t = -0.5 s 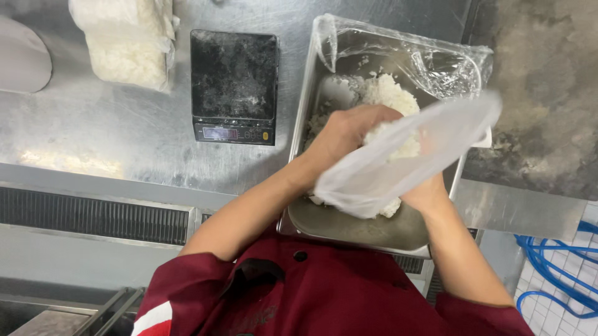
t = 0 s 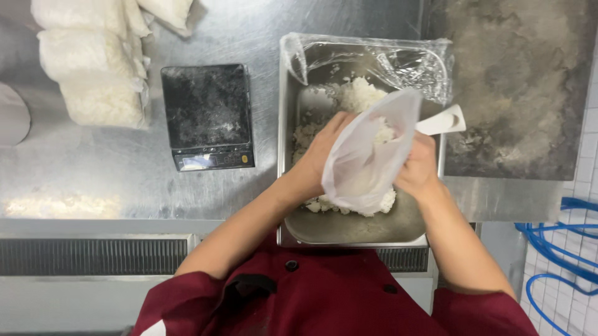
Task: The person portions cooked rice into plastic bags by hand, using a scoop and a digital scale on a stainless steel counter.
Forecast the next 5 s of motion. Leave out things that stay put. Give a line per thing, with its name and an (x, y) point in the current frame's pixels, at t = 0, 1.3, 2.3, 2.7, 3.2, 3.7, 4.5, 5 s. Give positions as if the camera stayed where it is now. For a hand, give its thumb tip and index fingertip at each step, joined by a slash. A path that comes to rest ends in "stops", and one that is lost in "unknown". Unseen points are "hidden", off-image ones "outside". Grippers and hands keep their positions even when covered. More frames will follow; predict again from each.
translucent plastic bag of rice: (372, 154) (367, 176) (338, 142) (342, 155) (362, 160) (375, 132) (387, 150) (423, 155)
left hand: (377, 189)/(382, 124) (363, 167)/(371, 112) (363, 171)/(348, 91) (358, 151)/(347, 112) (375, 153)/(363, 141) (367, 128)/(359, 105) (355, 114)/(353, 99) (368, 124)/(370, 108)
right hand: (378, 149)/(382, 134) (349, 187)/(348, 142) (370, 169)/(367, 142) (382, 165)/(374, 152) (414, 162)/(413, 124) (407, 126)/(399, 113) (473, 128)/(477, 99) (441, 133)/(441, 115)

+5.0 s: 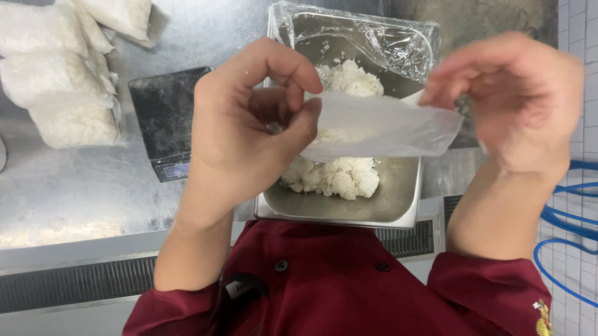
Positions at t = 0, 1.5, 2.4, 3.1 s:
translucent plastic bag of rice: (374, 128) (345, 143) (347, 143) (217, 151)
left hand: (316, 105)/(310, 88) (313, 127)/(321, 121) (320, 131)/(314, 131) (194, 123)/(216, 119)
right hand: (399, 104)/(395, 86) (370, 144)/(348, 121) (390, 128)/(358, 120) (408, 126)/(401, 118)

